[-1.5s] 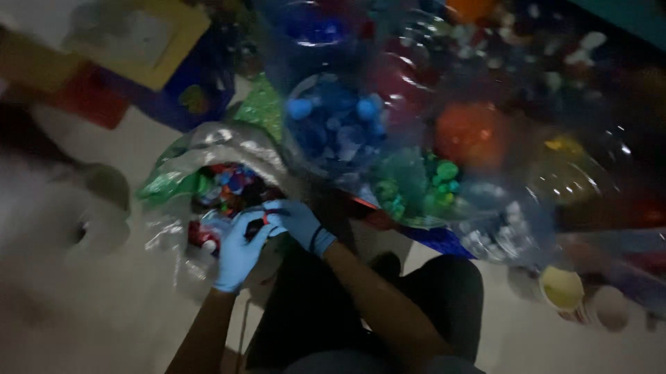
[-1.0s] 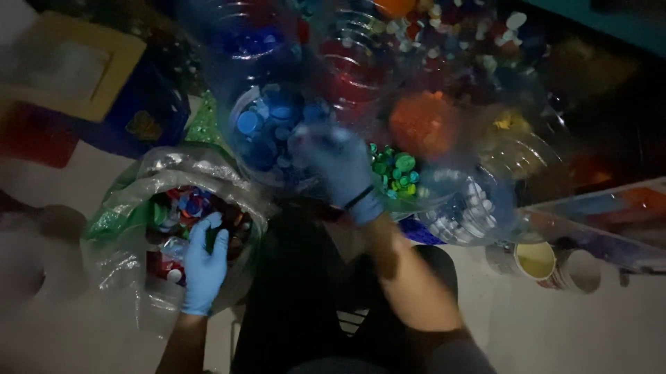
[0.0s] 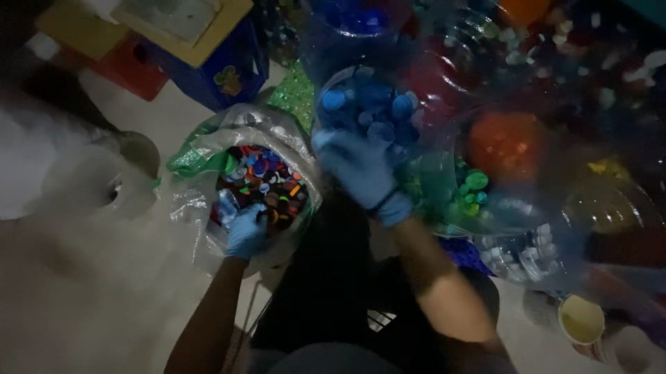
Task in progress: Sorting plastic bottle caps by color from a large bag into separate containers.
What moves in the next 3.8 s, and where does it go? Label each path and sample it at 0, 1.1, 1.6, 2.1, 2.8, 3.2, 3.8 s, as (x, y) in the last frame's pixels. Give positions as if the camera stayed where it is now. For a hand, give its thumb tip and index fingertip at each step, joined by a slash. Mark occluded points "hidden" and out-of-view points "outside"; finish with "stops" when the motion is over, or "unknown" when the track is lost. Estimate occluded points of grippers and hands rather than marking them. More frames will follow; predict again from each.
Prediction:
orange bottle cap: hidden (292, 199) (612, 127) hidden hidden hidden hidden
left hand: (269, 214)/(267, 207) (282, 214)/(277, 194) (295, 228)/(301, 209) (296, 221)/(298, 213) (254, 212)/(253, 201) (240, 207)/(237, 194) (262, 215)/(261, 194)
right hand: (345, 147)/(343, 132) (298, 206)/(300, 208) (611, 131)/(610, 138) (665, 108)/(629, 98) (322, 188)/(317, 179) (283, 196)/(281, 180) (283, 200)/(278, 194)

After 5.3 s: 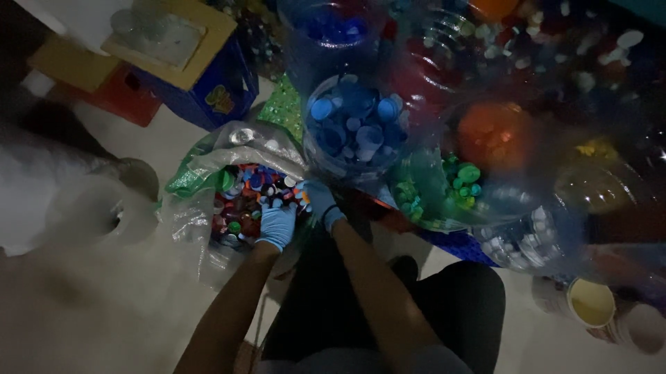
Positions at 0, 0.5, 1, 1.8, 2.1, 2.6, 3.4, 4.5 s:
yellow-orange bottle cap: hidden (286, 207) (287, 209) (478, 164) (613, 81) hidden hidden hidden
left hand: (289, 212)/(292, 207) (285, 212)/(284, 195) (281, 206)/(281, 198) (288, 222)/(272, 197) (294, 231)/(284, 208) (284, 229)/(272, 204) (261, 207)/(257, 201) (279, 227)/(274, 209)
right hand: (303, 184)/(297, 184) (299, 188)/(298, 184) (277, 220)/(277, 194) (457, 175)/(466, 156) (594, 89)/(611, 84) (649, 71)/(648, 60) (298, 201)/(292, 194) (275, 221)/(280, 208)

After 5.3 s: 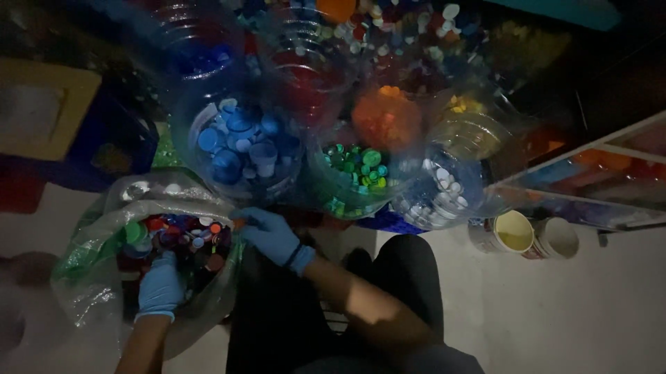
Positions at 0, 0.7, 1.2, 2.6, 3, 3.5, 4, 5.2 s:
small orange bottle cap: (238, 222) (407, 74) hidden hidden hidden hidden hidden hidden
left hand: (178, 274)/(172, 260) (192, 270)/(175, 259) (195, 277)/(189, 266) (304, 59)/(291, 29) (182, 244)/(180, 234) (206, 240)/(199, 240) (201, 188)/(196, 187) (193, 233)/(184, 229)
right hand: (239, 230)/(233, 219) (404, 79)/(404, 63) (429, 64)/(447, 41) (318, 245)/(313, 236) (301, 245)/(296, 234) (258, 251)/(253, 239) (316, 228)/(313, 226) (311, 234)/(309, 230)

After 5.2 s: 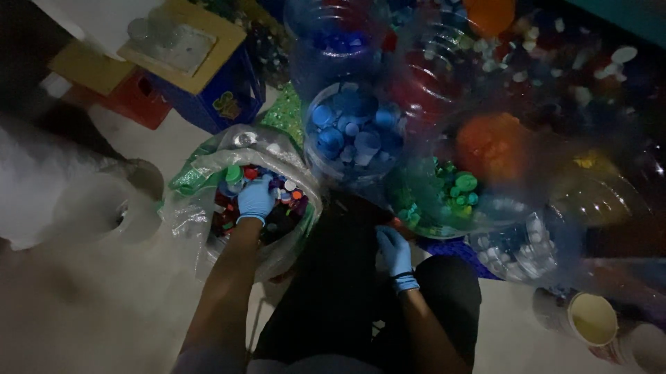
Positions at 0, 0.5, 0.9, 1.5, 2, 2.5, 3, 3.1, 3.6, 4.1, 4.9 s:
dark blue bottle caps: hidden hidden hidden hidden hidden (294, 213) (295, 214) (295, 215) (293, 219) (298, 217) (290, 154)
left hand: (274, 190)/(268, 184) (272, 175)/(267, 173) (277, 182)/(274, 183) (277, 185)/(271, 178) (279, 195)/(272, 184) (292, 212)/(288, 220) (284, 216)/(286, 204) (283, 218)/(283, 204) (294, 217)/(300, 208) (289, 216)/(289, 207) (296, 147)/(295, 135)
right hand: (377, 232)/(376, 227) (377, 231)/(376, 227) (379, 231)/(378, 228) (379, 231)/(377, 226) (317, 216)/(316, 205) (294, 222)/(293, 203) (295, 221)/(297, 204) (294, 221)/(296, 204) (289, 223)/(291, 205) (291, 221)/(294, 204) (308, 206)/(305, 193)

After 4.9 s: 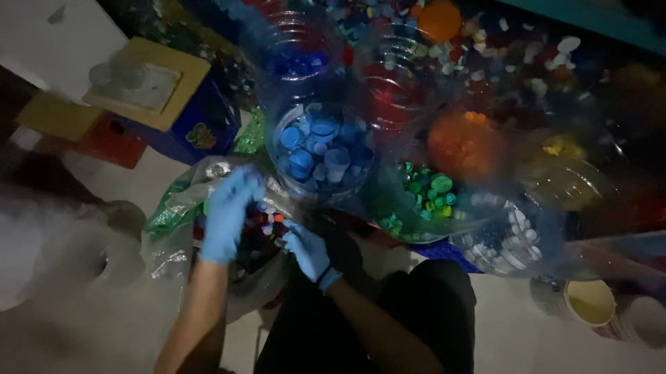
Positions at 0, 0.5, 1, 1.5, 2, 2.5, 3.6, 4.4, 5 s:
left hand: (260, 180)/(258, 167) (281, 40)/(284, 41) (239, 37)/(247, 37) (230, 253)/(223, 241) (250, 260)/(241, 253) (281, 237)/(272, 218) (257, 226)/(256, 216) (249, 258)/(245, 257) (245, 244)/(242, 240)
right hand: (285, 233)/(281, 219) (294, 232)/(285, 228) (297, 227)/(286, 223) (296, 226)/(289, 225) (296, 221)/(293, 223) (299, 226)/(294, 225) (297, 218)/(286, 224) (271, 237)/(263, 224) (269, 240)/(267, 234)

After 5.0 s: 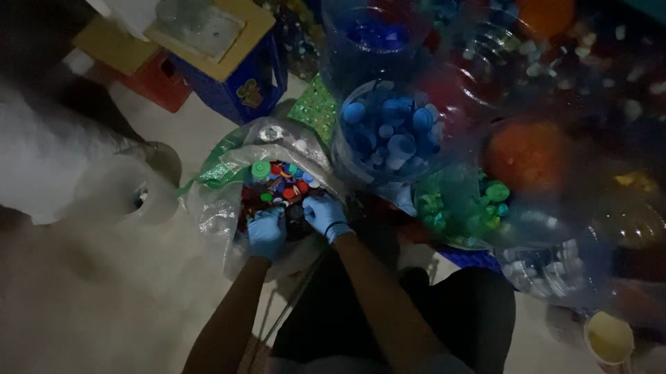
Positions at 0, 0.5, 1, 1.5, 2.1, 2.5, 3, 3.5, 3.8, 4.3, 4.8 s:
light blue bottle cap: hidden (281, 216) (330, 221) hidden hidden hidden hidden hidden hidden hidden hidden
white bottle cap: hidden hidden hidden hidden hidden hidden hidden hidden hidden (291, 219) (308, 218)
left hand: (283, 213)/(280, 208) (279, 213)/(278, 203) (325, 225)/(322, 207) (385, 174)/(388, 155) (291, 213)/(290, 208) (285, 226)/(284, 223) (290, 224)/(290, 217) (291, 227)/(290, 229) (294, 230)/(295, 223) (288, 218)/(286, 217) (302, 221)/(306, 213)
right hand: (305, 213)/(304, 206) (311, 211)/(312, 192) (339, 228)/(342, 213) (374, 178)/(382, 161) (391, 153)/(402, 128) (312, 225)/(312, 210) (313, 230)/(311, 215) (312, 227)/(313, 214) (314, 224)/(313, 212) (310, 222)/(308, 210) (307, 221)/(307, 205)

